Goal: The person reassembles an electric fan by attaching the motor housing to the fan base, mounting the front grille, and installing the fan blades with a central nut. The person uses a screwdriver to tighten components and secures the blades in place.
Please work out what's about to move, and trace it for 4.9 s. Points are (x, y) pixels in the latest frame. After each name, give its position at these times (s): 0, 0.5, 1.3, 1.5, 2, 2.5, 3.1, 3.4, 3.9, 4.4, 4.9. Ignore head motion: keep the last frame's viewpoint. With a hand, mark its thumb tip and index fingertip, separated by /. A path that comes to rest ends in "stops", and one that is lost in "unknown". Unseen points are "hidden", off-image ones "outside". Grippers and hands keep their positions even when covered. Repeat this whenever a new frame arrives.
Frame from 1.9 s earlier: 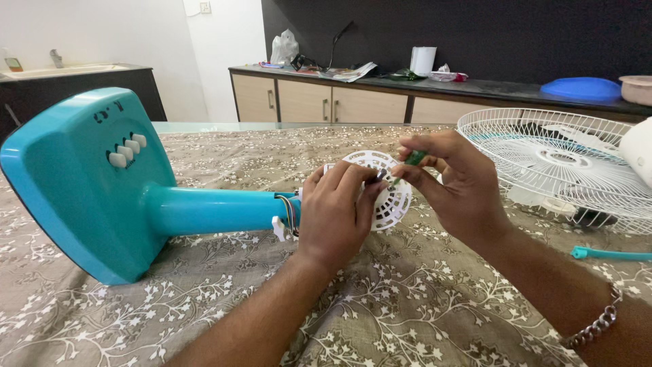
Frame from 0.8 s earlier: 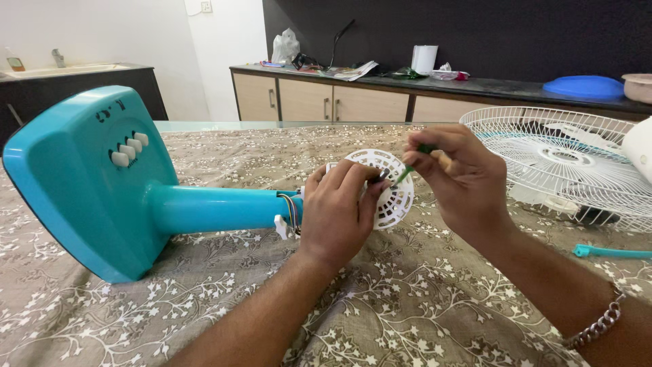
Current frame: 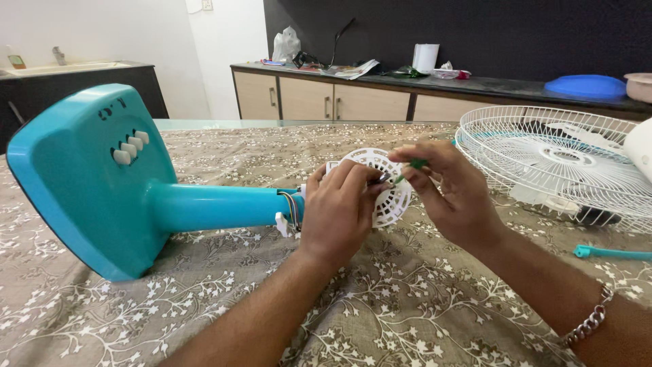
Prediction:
green screwdriver: (410, 170) (419, 161) (478, 187) (485, 208) (477, 210) (460, 206) (441, 206) (437, 202) (444, 236) stops
small metal screw: hidden hidden hidden hidden hidden hidden hidden hidden (413, 193) (400, 191) (385, 202)
left hand: (378, 185)/(374, 177) (374, 186)/(371, 178) (381, 166)/(369, 160) (378, 174)/(368, 165) (375, 175)/(370, 169) (376, 180)/(369, 174) stops
right hand: (406, 178)/(404, 149) (406, 170)/(435, 134) (459, 209)/(460, 202) (471, 235)/(476, 227) (461, 231)/(468, 227) (450, 217)/(459, 222) (432, 222)/(428, 202) (429, 214)/(426, 215) (419, 196)/(424, 193) (414, 176)/(416, 178) (396, 207)/(391, 197)

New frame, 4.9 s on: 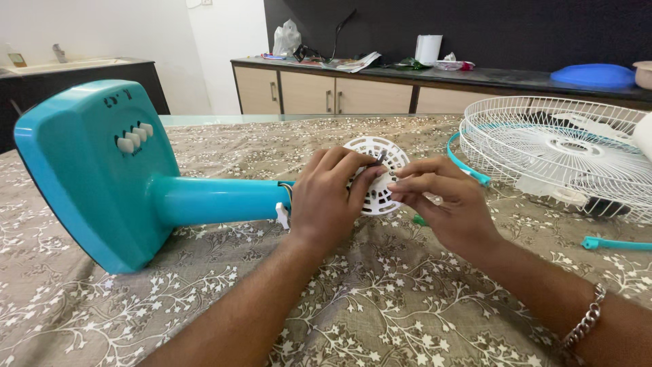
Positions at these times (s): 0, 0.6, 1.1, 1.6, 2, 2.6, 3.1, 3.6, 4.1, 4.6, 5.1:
green screwdriver: (420, 220) hidden hidden hidden hidden hidden hidden (444, 226) (479, 108) (434, 162) (427, 173)
small metal screw: (390, 193) (374, 195) (371, 194) (372, 196) (372, 197) (372, 200) (371, 196) (371, 196) (371, 196) (371, 196) hidden
right hand: (401, 197)/(396, 187) (384, 202)/(386, 189) (378, 204)/(380, 193) (372, 210)/(382, 197) (374, 205)/(381, 190) (378, 211)/(388, 199) (392, 206)/(397, 188) (442, 244)/(439, 227) (478, 105)/(468, 111) (422, 169)/(429, 157) (410, 178)/(422, 168)

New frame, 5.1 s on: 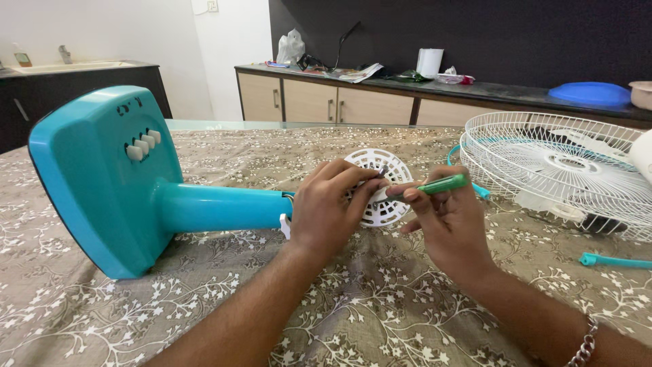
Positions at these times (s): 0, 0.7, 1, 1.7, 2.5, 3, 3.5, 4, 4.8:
green screwdriver: (430, 188) (423, 190) (414, 187) (399, 186) (398, 187) (400, 188) (396, 191) (392, 192) (398, 190)
right hand: (414, 192)/(425, 182) (406, 195)/(419, 184) (393, 196)/(415, 171) (392, 196)/(386, 167) (392, 198)/(390, 172) (386, 202)/(388, 174) (402, 202)/(394, 179) (392, 204)/(384, 177) (405, 195)/(402, 157)

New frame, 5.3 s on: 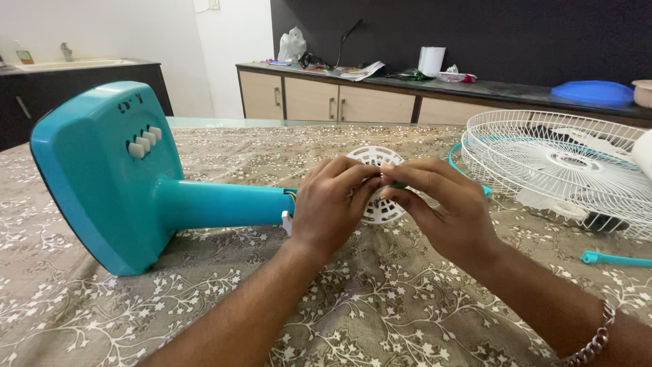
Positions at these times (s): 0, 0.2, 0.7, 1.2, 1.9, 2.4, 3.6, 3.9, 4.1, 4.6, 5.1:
green screwdriver: (396, 185) (401, 185) (399, 191) (395, 187) (400, 185) (391, 192) (404, 183) (464, 166) (475, 195) (490, 225) hidden
left hand: (379, 182)/(375, 176) (380, 183)/(376, 177) (379, 182)/(376, 173) (377, 181)/(375, 176) (379, 182)/(377, 176) (376, 182)/(376, 173) (380, 177)/(374, 171) (385, 183)/(377, 175) (384, 189)/(380, 179) (390, 228)/(389, 213) (394, 250)/(384, 223)
right hand: (387, 201)/(385, 170) (391, 200)/(387, 164) (386, 209)/(388, 178) (389, 206)/(389, 172) (391, 206)/(398, 175) (387, 206)/(379, 177) (392, 208)/(425, 161) (451, 170)/(467, 146) (458, 204)/(473, 192) (465, 227)/(466, 222) (460, 210)/(469, 203)

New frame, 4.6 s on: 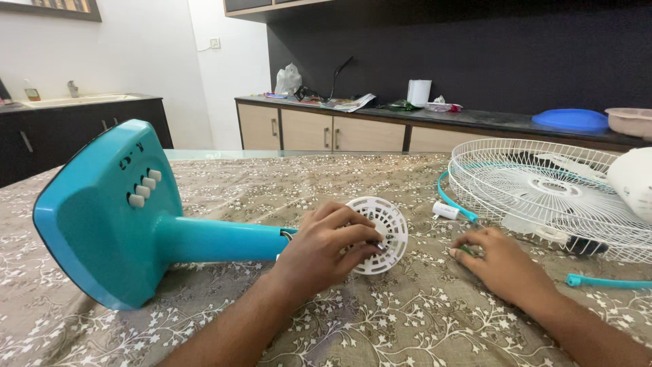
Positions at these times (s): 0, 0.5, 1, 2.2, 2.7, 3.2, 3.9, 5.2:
teal table fan body with motor: (194, 240) (192, 242) (189, 243) (204, 215) (202, 214) (209, 213) stops
green screwdriver: (470, 251) hidden hidden (478, 261) stops
white plastic motor housing cover: (633, 182) (633, 182) (633, 182) hidden hidden (605, 106) (418, 162) (445, 207)
left hand: (377, 255)/(375, 242) (380, 277)/(370, 251) (332, 284)/(317, 210) (280, 264)/(286, 200) (274, 263)/(285, 199) (359, 190)/(325, 135) (410, 182)/(356, 139) (293, 199)/(302, 218)
right hand: (451, 254)/(453, 249) (444, 238)/(453, 231) (396, 204)/(382, 219) (537, 148)/(581, 134) unknown

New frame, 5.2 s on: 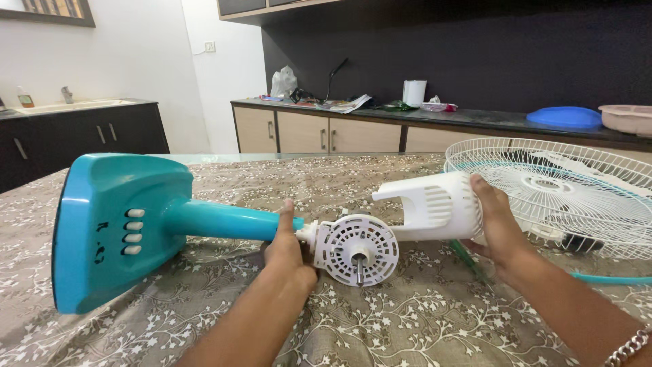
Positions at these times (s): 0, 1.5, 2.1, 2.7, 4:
teal table fan body with motor: (204, 219) (195, 217) (192, 209) (194, 208) (210, 196)
white plastic motor housing cover: (433, 207) (430, 219) (430, 220) (403, 217) (373, 224)
left hand: (285, 202)/(295, 220) (274, 206)/(275, 210) (266, 204)/(291, 209) (265, 204)/(296, 206) (272, 195)/(300, 215)
right hand: (475, 181)/(466, 192) (448, 219)/(459, 206) (457, 204)/(460, 198) (430, 188)/(425, 201) (403, 183)/(382, 202)

